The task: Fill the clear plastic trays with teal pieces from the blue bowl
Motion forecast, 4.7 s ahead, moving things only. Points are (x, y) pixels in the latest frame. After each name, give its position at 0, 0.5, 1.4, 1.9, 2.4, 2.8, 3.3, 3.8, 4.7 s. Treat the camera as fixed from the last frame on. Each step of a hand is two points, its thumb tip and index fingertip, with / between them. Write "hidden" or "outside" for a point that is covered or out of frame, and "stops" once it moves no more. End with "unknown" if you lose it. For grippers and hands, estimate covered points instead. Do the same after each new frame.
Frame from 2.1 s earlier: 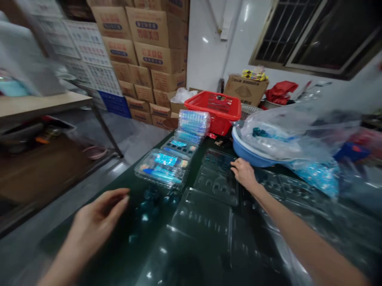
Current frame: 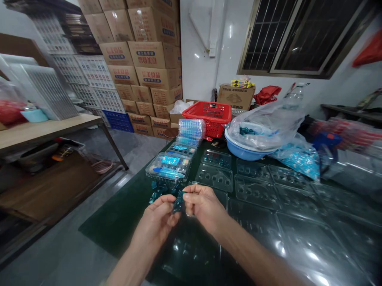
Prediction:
teal plastic piece: (178, 201) (179, 199) (186, 207) (184, 209) (197, 214) (218, 214) (222, 235) (225, 222) (201, 171)
teal plastic piece: hidden hidden (176, 201) (180, 208) (185, 215) hidden hidden hidden (160, 201)
left hand: (176, 204)/(173, 199) (171, 199)/(178, 193) (180, 204)/(181, 207) (184, 210)/(189, 202) (185, 217)/(182, 213) (196, 209)/(202, 223) (217, 225)/(218, 241) (221, 218)/(227, 228) (161, 199)/(162, 192)
right hand: (185, 197)/(186, 192) (186, 194)/(185, 192) (191, 210)/(183, 208) (193, 209)/(186, 203) (211, 207)/(206, 205) (222, 212)/(224, 210) (224, 233)/(228, 237) (227, 230)/(224, 226) (203, 173)/(202, 170)

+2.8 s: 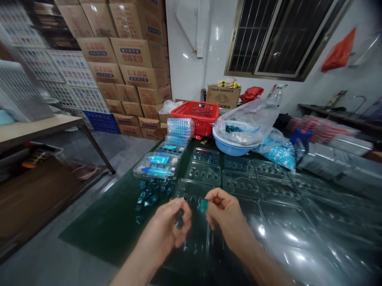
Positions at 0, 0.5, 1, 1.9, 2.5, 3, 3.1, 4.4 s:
teal plastic piece: (203, 206) (207, 225) (211, 212) (190, 169) (191, 170) stops
teal plastic piece: hidden hidden hidden (147, 200) (164, 196) (188, 205) (193, 204) (208, 216)
left hand: (182, 203)/(188, 215) (201, 216)/(203, 230) (206, 210)/(211, 218) (148, 198)/(149, 191) (165, 201)/(165, 189) (183, 204)/(186, 210) (185, 204)/(191, 208) (206, 226)/(204, 224)
right hand: (206, 204)/(209, 201) (209, 223)/(213, 225) (212, 220)/(208, 216) (192, 171)/(191, 169) (183, 185)/(179, 175) (195, 216)/(193, 210) (201, 213)/(197, 205) (214, 218)/(214, 223)

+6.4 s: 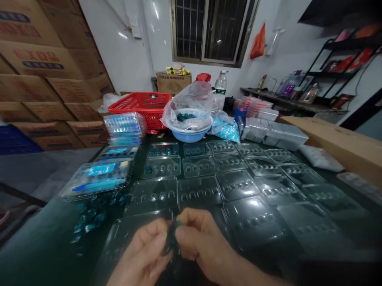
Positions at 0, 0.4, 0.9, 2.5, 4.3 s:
teal plastic piece: (174, 230) (186, 225) (184, 218) (190, 209) (148, 228)
teal plastic piece: hidden (168, 236) hidden hidden (130, 253)
right hand: (175, 236)/(183, 239) (196, 222)/(202, 230) (185, 220)/(190, 232) (199, 198)/(204, 208) (156, 233)/(150, 229)

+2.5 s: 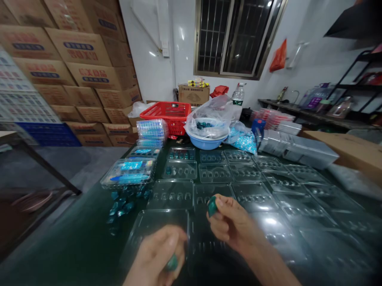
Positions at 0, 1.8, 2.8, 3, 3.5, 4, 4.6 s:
teal plastic piece: (213, 207) (174, 217) (173, 172) hidden hidden hidden hidden
teal plastic piece: hidden (161, 234) (149, 210) (147, 207) (163, 208) (181, 172) (179, 173)
right hand: (221, 198)/(225, 208) (180, 223)/(175, 218) (174, 172)/(174, 173) (174, 172)/(172, 169) (168, 212)/(163, 211) (183, 170)/(182, 169) (182, 173)/(180, 173)

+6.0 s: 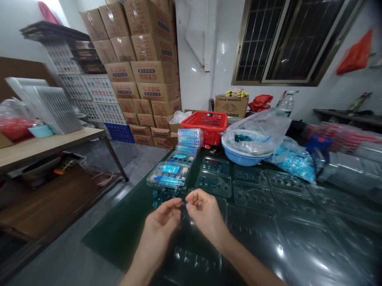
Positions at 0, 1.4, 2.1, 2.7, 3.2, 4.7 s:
teal plastic piece: (184, 203) (192, 216) (212, 231) (228, 202) (220, 183) hidden
teal plastic piece: hidden hidden hidden hidden (184, 214) (204, 222)
left hand: (181, 213)/(182, 201) (190, 212)/(187, 220) (206, 230)/(203, 243) (207, 225)/(211, 221) (189, 211)/(191, 210) (203, 230)/(203, 213)
right hand: (189, 205)/(186, 203) (194, 225)/(194, 221) (218, 237)/(218, 233) (228, 207)/(225, 202) (222, 183)/(220, 184) (210, 224)/(211, 230)

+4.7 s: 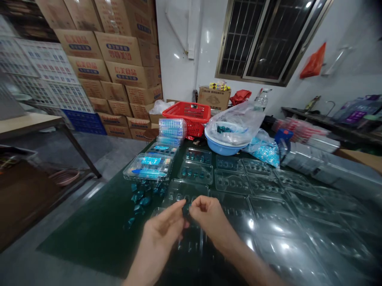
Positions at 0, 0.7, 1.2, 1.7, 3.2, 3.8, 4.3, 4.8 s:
teal plastic piece: (186, 211) (186, 207) (211, 180) (209, 174) hidden hidden hidden hidden
teal plastic piece: hidden hidden hidden hidden (166, 217) (172, 221) (187, 222) (196, 224)
left hand: (185, 218)/(185, 202) (182, 203)/(183, 202) (179, 206)/(180, 199) unknown
right hand: (192, 211)/(193, 216) (192, 217)/(189, 210) (211, 184)/(209, 182) (209, 175)/(208, 176) (175, 221)/(168, 224) (180, 220)/(182, 224) (190, 215)/(194, 215) (201, 224)/(199, 217)

